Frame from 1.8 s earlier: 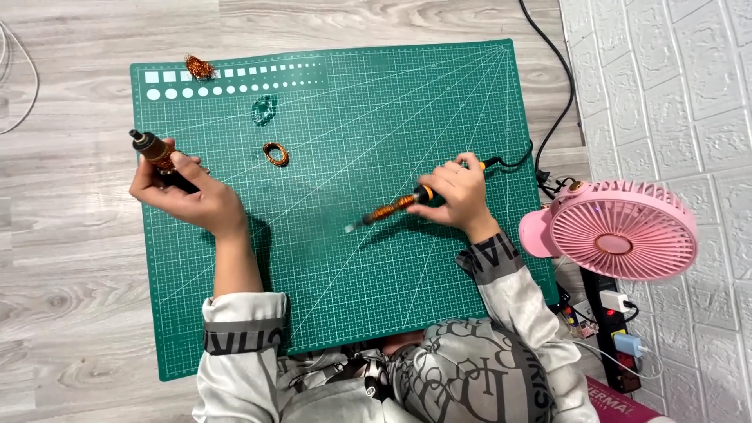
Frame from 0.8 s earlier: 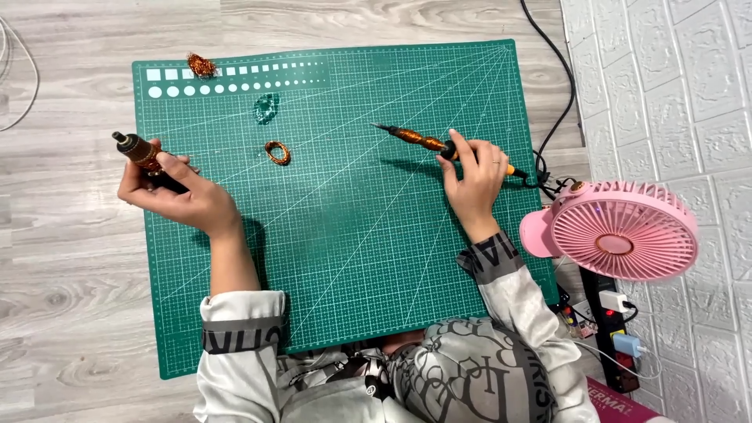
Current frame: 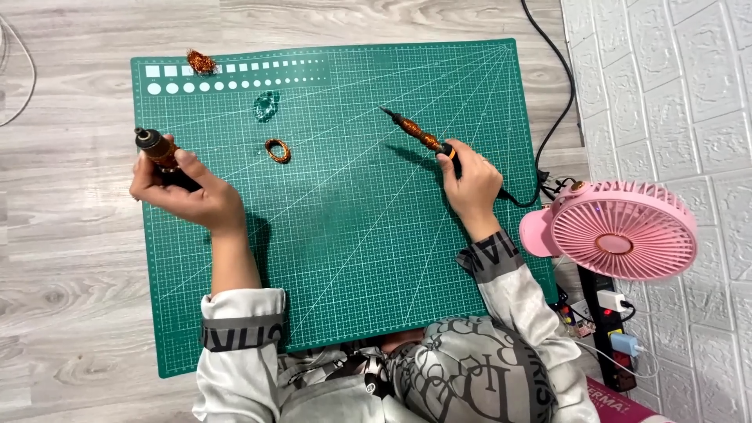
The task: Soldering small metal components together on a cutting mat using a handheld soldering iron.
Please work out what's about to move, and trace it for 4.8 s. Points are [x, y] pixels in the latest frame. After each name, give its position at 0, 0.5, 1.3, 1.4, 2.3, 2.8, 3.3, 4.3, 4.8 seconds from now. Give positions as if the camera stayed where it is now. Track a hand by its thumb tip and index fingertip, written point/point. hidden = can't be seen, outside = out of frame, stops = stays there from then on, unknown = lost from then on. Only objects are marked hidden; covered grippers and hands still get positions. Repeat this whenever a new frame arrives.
black and orange soldering iron: [447, 150] [461, 146] [438, 157] [436, 158] [424, 175] [448, 162] [446, 163] [450, 171] [450, 174]
black rotary tool with copper collar: [167, 161] [195, 163] [150, 173] [151, 172] [135, 172] [151, 169] [171, 165] [336, 175] [326, 173]
left hand: [176, 153]/[151, 152] [205, 151]/[171, 151] [158, 164]/[135, 164] [157, 163]/[134, 164] [139, 165]/[121, 163] [155, 160]/[133, 160] [179, 156]/[155, 156] [334, 162]/[332, 161] [322, 157]/[322, 158]
right hand: [439, 153]/[450, 142] [450, 148]/[461, 146] [428, 164]/[443, 148] [425, 165]/[440, 150] [396, 195]/[397, 165] [432, 158]/[434, 143] [423, 167]/[423, 148] [396, 193]/[403, 179] [395, 195]/[400, 182]

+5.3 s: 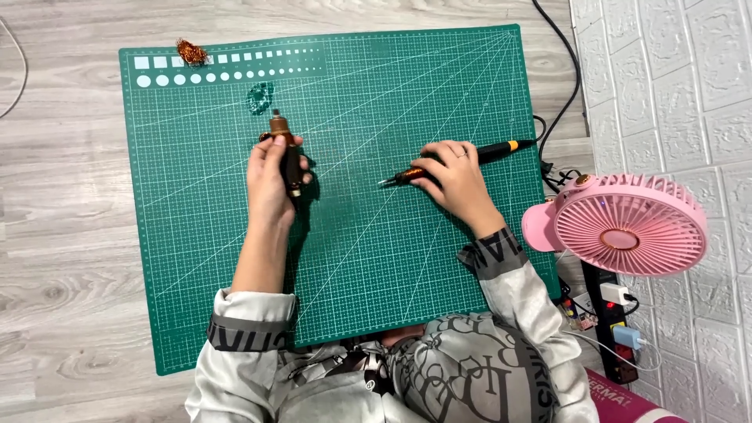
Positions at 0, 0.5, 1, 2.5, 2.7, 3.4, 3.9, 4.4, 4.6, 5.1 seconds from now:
black and orange soldering iron: [450, 163] [467, 159] [486, 161] [463, 148] stops
black rotary tool with copper collar: [287, 154] [274, 156] [304, 219] [306, 162] [314, 156] [375, 190] [348, 177] [365, 197] [376, 210] [385, 228]
left hand: [279, 139]/[278, 141] [269, 139]/[266, 141] [316, 231]/[317, 222] [321, 165]/[304, 153] [327, 159]/[307, 145] [385, 189]/[373, 174] [356, 175]/[347, 165] [376, 210]/[369, 185] [388, 229]/[384, 199] [390, 243]/[395, 222]
right hand: [407, 180]/[411, 159] [428, 170]/[433, 141] [453, 168]/[466, 136] [406, 177]/[407, 152] [406, 182]/[409, 145] [371, 243]/[353, 233] [391, 190]/[403, 196] [396, 187]/[412, 201] [394, 193]/[408, 203] [394, 191]/[409, 194]

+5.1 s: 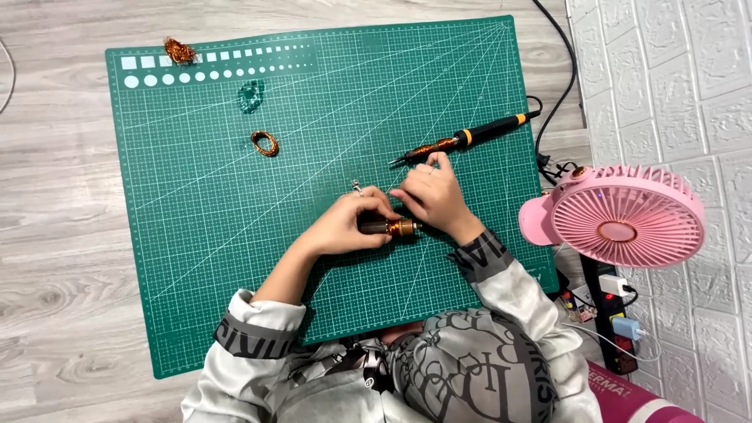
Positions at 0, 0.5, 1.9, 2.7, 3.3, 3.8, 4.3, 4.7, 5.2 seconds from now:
black rotary tool with copper collar: [381, 227] [374, 204] [383, 201] [376, 194] stops
left hand: [386, 241]/[391, 221] [382, 220]/[374, 192] [387, 206]/[384, 177] [387, 207]/[382, 172] [387, 199]/[372, 174] [392, 203]/[377, 178] [386, 199]/[376, 170] [379, 189]/[380, 176] [378, 188]/[372, 180]
right hand: [390, 189]/[404, 192] [382, 213]/[397, 212] [402, 197]/[390, 185] [396, 188]/[406, 203] [396, 188]/[389, 186] [394, 191]/[386, 179] [394, 190]/[385, 176] [392, 189]/[387, 182] [392, 190]/[384, 184]

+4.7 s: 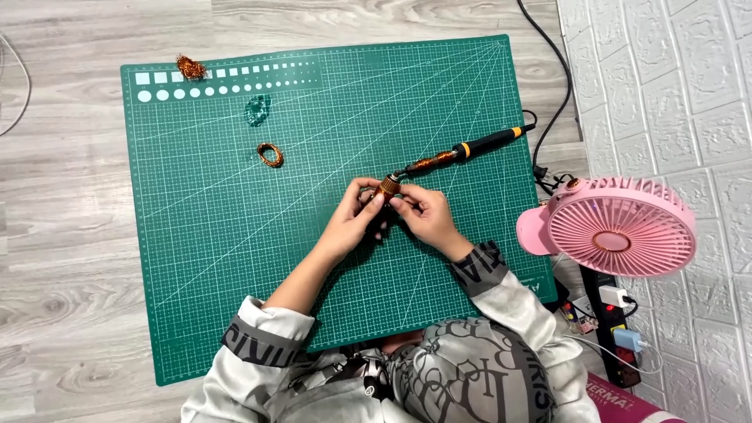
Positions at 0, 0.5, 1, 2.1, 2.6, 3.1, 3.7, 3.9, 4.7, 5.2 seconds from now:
left hand: [380, 198]/[381, 186] [379, 197]/[373, 190] [378, 217]/[381, 203] [383, 205]/[375, 195] [378, 202]/[378, 199] [388, 213]/[379, 202] [384, 206]/[378, 203] [381, 203]/[377, 202] [377, 194]/[372, 196] [384, 186]/[384, 186]
right hand: [393, 199]/[388, 192] [393, 199]/[384, 193] [389, 207]/[381, 196] [389, 204]/[385, 194] [392, 202]/[387, 202] [392, 205]/[392, 201] [393, 203]/[392, 200] [393, 201]/[392, 199] [578, 351]/[541, 332] [542, 325]/[553, 324]

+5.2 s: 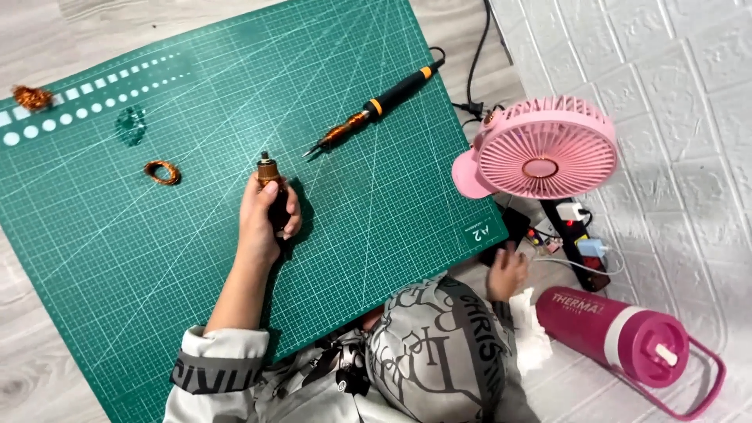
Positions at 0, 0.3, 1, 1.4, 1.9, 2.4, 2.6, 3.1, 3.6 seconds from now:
right hand: [503, 252]/[513, 247] [499, 256]/[524, 247] [513, 251]/[527, 248] [476, 253]/[508, 249] [478, 248]/[513, 247] [474, 252]/[500, 249] [478, 251]/[498, 247] [494, 247]/[511, 239] [503, 249]/[512, 239]

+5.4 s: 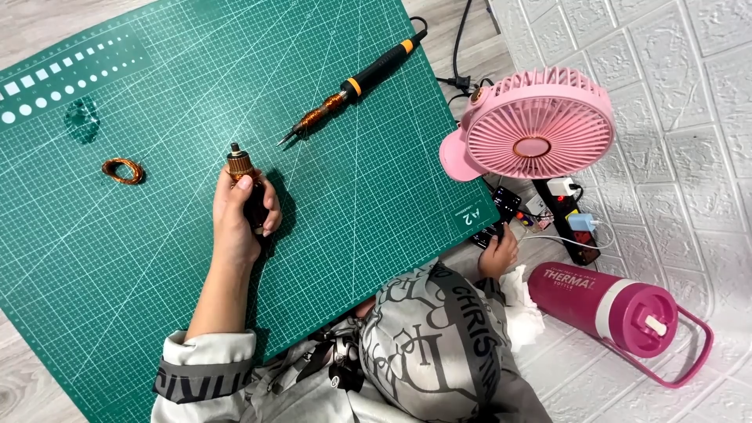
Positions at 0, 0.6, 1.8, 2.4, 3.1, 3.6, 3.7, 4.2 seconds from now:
black smartphone: [496, 216] [496, 215] [505, 202] stops
right hand: [494, 236]/[505, 223] [469, 233]/[506, 220] [482, 225]/[518, 205] [482, 225]/[518, 205] [482, 225]/[511, 204] [483, 224]/[522, 204] [483, 224]/[522, 204] [483, 225]/[516, 204]

